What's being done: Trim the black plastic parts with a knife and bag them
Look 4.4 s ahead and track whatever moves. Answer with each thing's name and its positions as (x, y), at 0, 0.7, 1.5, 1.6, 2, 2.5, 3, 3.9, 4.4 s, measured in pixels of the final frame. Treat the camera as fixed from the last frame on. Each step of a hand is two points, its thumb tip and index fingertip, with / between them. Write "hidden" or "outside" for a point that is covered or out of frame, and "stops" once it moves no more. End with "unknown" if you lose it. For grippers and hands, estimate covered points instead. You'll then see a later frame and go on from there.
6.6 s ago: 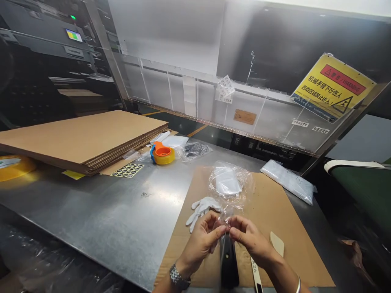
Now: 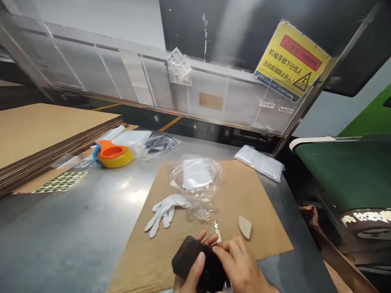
black plastic housing: (199, 265) outside outside outside outside outside outside outside outside
cream-handled craft knife: (218, 235) (218, 235) (218, 235) (218, 235) (218, 235) (218, 235) (218, 235) (218, 235) (217, 248)
beige wedge-shaped polishing pad: (245, 227) outside outside outside outside outside outside (222, 283) (245, 242)
left hand: (201, 250)/(203, 233) outside (173, 277)/(197, 289) (172, 282)/(193, 284) outside/(192, 277) outside/(193, 279) (173, 289)/(191, 272) (166, 282)/(173, 280) (165, 285)/(180, 286)
right hand: (211, 287)/(214, 247) outside unknown

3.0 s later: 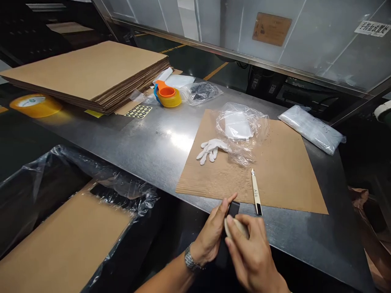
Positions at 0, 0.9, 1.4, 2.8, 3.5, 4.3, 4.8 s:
black plastic housing: (227, 234) (216, 218) (223, 211) (204, 207) (205, 210) (208, 212) (208, 212)
cream-handled craft knife: (256, 193) (256, 193) (255, 188) (233, 240) (233, 242) (233, 242) (233, 237)
beige wedge-shaped polishing pad: (236, 229) (261, 211) (281, 193) stops
left hand: (226, 198)/(235, 195) (219, 193)/(225, 193) (218, 195)/(229, 198) (194, 192)/(211, 193) (194, 194)/(210, 189) (199, 195)/(215, 198) (201, 194)/(217, 201)
right hand: (233, 245)/(226, 224) (262, 214)/(265, 202) (254, 191)/(259, 187) (238, 250)/(237, 230) (238, 249)/(238, 233) (240, 249)/(239, 232) (242, 241)/(248, 257)

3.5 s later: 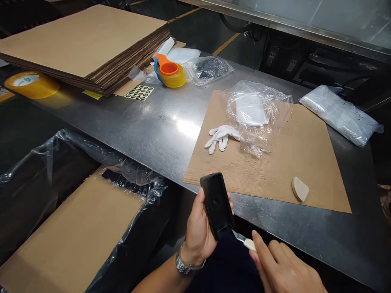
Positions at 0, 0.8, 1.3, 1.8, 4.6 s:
left hand: (205, 188)/(222, 182) (210, 188)/(228, 193) (212, 188)/(230, 197) (213, 187)/(229, 195) (201, 186)/(219, 185)
right hand: (256, 252)/(254, 232) (258, 252)/(255, 231) (263, 247)/(267, 262) (260, 249)/(261, 252) unknown

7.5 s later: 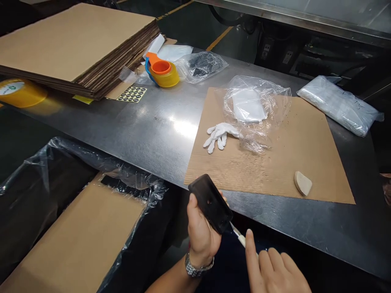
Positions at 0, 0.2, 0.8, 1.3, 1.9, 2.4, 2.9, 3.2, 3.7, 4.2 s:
black plastic housing: (211, 203) (218, 205) (236, 215) (241, 218) (239, 217) (242, 223) (245, 236) (246, 239) (246, 236) (239, 229)
cream-handled craft knife: hidden (248, 237) (249, 264) (258, 274) (281, 181) (288, 184) stops
left hand: (194, 193)/(213, 186) (207, 188)/(225, 191) (231, 191)/(246, 207) (235, 194)/(253, 212) (235, 195)/(253, 208) (242, 199)/(263, 207) (244, 206)/(267, 231) (244, 208)/(267, 238) (248, 209)/(260, 218) (238, 202)/(257, 210)

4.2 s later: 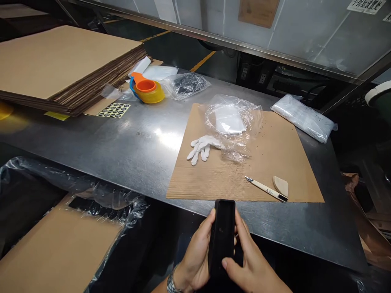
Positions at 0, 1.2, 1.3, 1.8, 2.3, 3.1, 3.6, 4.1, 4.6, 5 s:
black plastic housing: (222, 239) (230, 224) (227, 208) (231, 184) (231, 185) (231, 185) (231, 185) (231, 185) (232, 181) (243, 190)
small clear plastic bag: hidden hidden hidden hidden (227, 123) (238, 137) (236, 148) (229, 157) (223, 168) (227, 166)
left hand: (218, 210)/(236, 216) (225, 205)/(243, 214) (229, 196)/(235, 196) (229, 179)/(221, 166) (218, 161)/(216, 154) (235, 138)/(237, 144) (236, 154)/(232, 158) (219, 166)/(221, 157) (214, 171)/(218, 169) (215, 168)/(220, 168)
right hand: (226, 255)/(234, 207) (251, 211)/(245, 201) (258, 199)/(252, 197) (235, 128)/(237, 128) (225, 126)/(227, 123) (242, 138)/(239, 142) (234, 155)/(241, 161) (228, 167)/(230, 173) (238, 181)/(237, 183) (246, 196)/(245, 204)

